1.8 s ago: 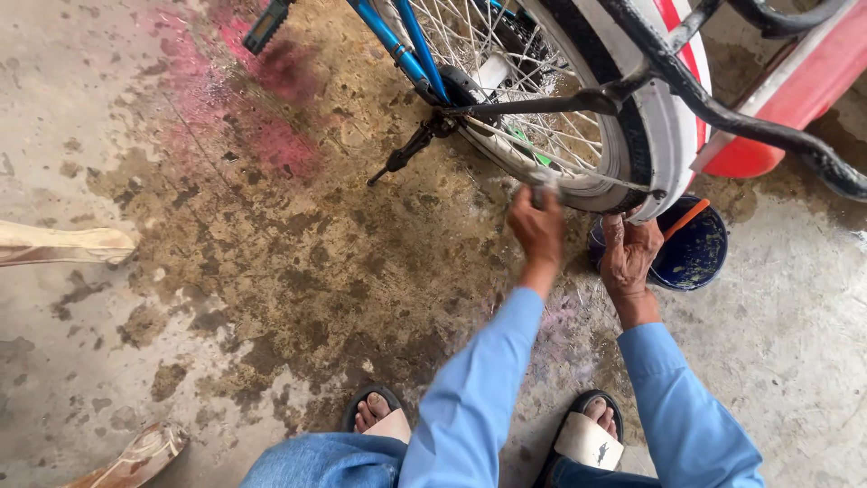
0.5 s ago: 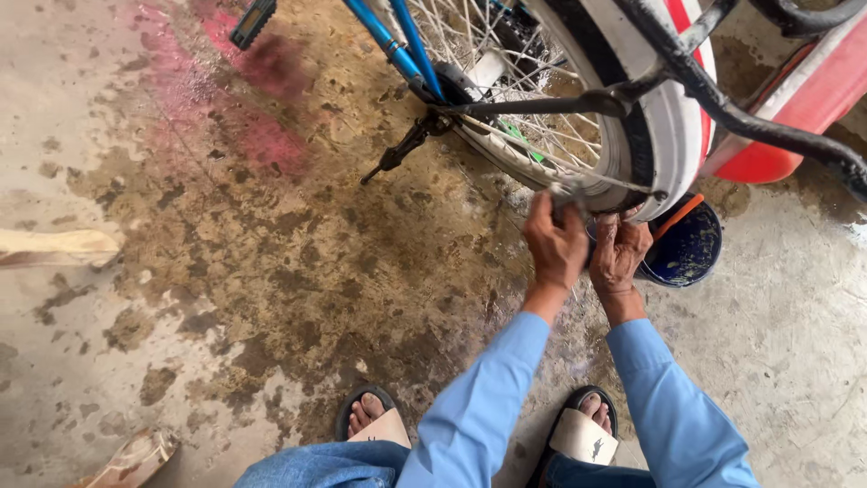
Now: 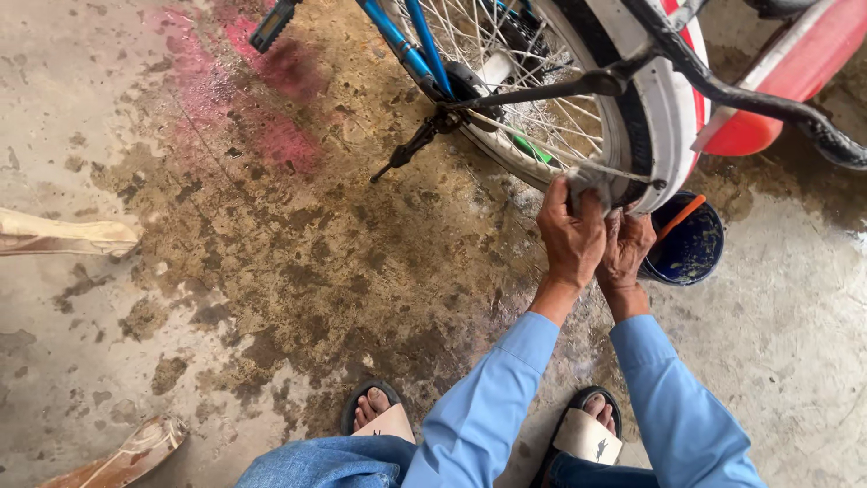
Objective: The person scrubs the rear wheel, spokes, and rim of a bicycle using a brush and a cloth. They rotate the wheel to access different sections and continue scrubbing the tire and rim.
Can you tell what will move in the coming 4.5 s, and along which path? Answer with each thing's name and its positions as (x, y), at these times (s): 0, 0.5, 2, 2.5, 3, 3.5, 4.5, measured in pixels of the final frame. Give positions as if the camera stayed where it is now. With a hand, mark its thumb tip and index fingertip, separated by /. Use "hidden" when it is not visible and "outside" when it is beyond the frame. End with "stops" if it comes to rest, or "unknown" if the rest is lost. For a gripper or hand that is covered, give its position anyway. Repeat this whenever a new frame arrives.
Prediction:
small grey scrubbing cloth: (588, 188) (525, 175) (533, 178) (533, 170) (536, 173) (551, 177) (524, 190)
left hand: (592, 182)/(589, 186) (530, 181)/(530, 180) (534, 179)/(541, 182) (543, 174)/(542, 168) (537, 174)/(537, 163) (553, 182)/(550, 168) (528, 203)/(530, 192)
right hand: (611, 207)/(612, 195) (612, 201)/(609, 191) (583, 201)/(596, 197) (586, 209)/(593, 198) (584, 211)/(588, 206) (584, 202)/(590, 196) (560, 195)/(581, 181)

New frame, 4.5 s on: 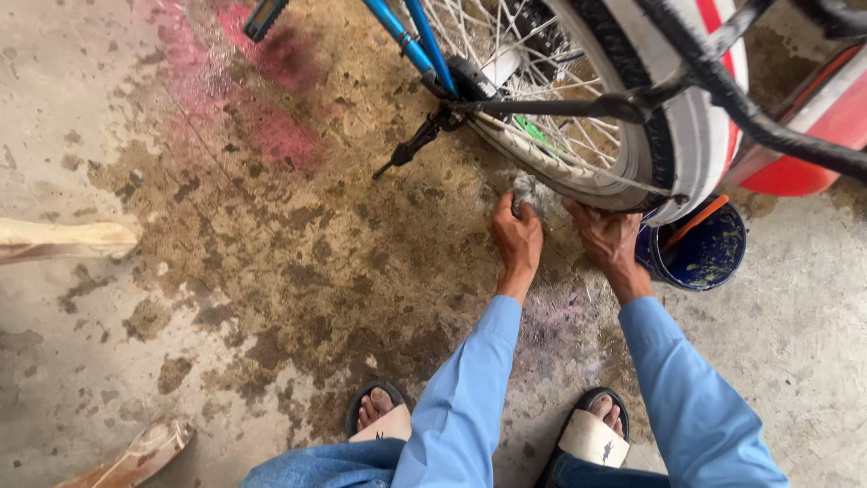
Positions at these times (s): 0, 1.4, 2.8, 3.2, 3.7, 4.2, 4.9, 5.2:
small grey scrubbing cloth: (524, 192) (518, 164) (551, 168) (560, 180) (553, 192) (516, 166) (515, 160) (565, 193)
left hand: (528, 206)/(530, 195) (524, 168)/(519, 165) (551, 177)/(551, 166) (564, 186)/(564, 182) (557, 193)/(559, 189) (523, 171)/(517, 167) (519, 165)/(517, 162) (568, 198)/(565, 192)
right hand: (563, 200)/(585, 186) (583, 210)/(597, 198) (605, 203)/(625, 187) (601, 202)/(618, 189) (595, 206)/(612, 197) (584, 209)/(602, 199) (594, 206)/(612, 205) (581, 213)/(600, 200)

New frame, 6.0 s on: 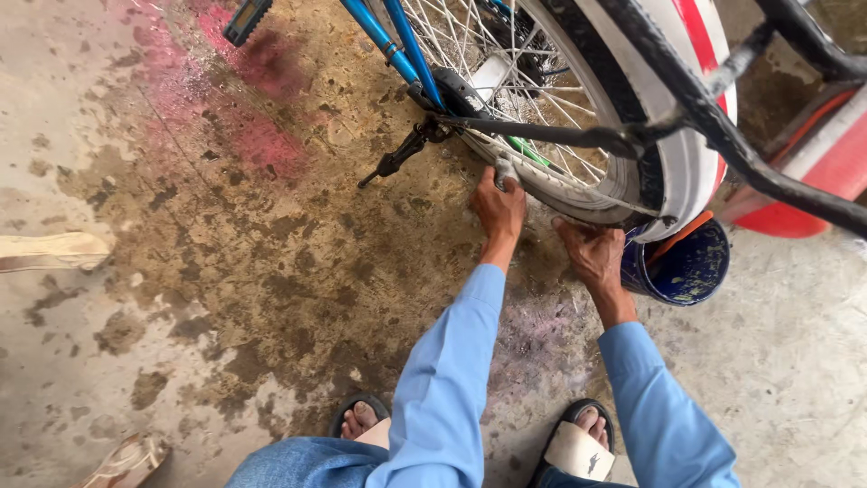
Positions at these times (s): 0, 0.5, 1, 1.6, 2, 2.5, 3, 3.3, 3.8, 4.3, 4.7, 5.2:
small grey scrubbing cloth: (505, 172) (517, 179) (555, 192) (543, 193) (552, 183) (542, 175) (540, 178) (500, 153) (499, 152) (517, 163) (508, 157) (497, 148)
bicycle rear wheel: (542, 92) (545, 96) (554, 92) (556, 99) (555, 84) (555, 79) (552, 75) (542, 78) (532, 77) (537, 76) (532, 77) (530, 77)
left hand: (514, 179)/(513, 173) (518, 181)/(514, 175) (555, 197)/(555, 189) (548, 196)/(545, 186) (553, 183)/(555, 179) (541, 182)/(543, 174) (540, 180)/(542, 174) (503, 160)/(504, 154) (500, 153)/(486, 143) (513, 163)/(505, 155) (503, 155)/(494, 149) (502, 155)/(501, 155)
right hand: (559, 219)/(573, 207) (568, 216)/(584, 198) (572, 217)/(582, 199) (563, 212)/(575, 190) (573, 208)/(600, 181) (580, 207)/(607, 179) (581, 203)/(598, 184) (582, 204)/(596, 189) (580, 207)/(597, 190) (580, 207)/(596, 190) (579, 211)/(595, 195) (583, 210)/(595, 199)

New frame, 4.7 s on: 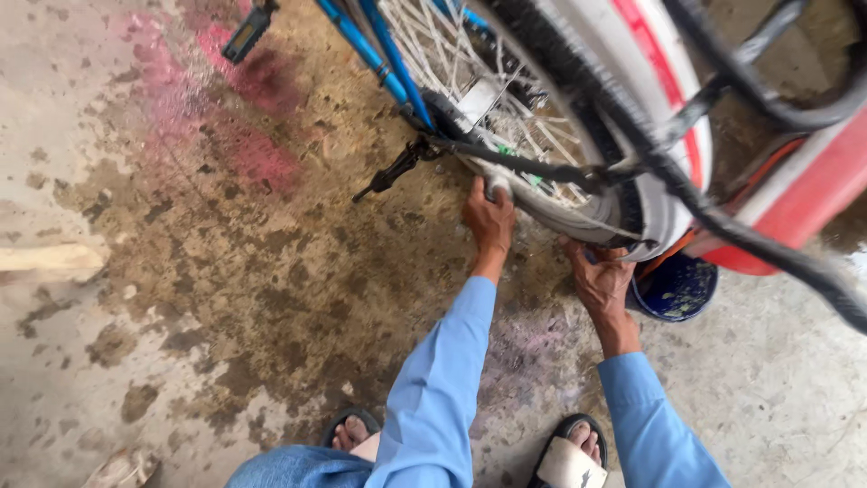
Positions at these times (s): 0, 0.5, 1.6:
right hand: (563, 243)/(580, 227) (568, 241)/(579, 232) (582, 245)/(601, 240)

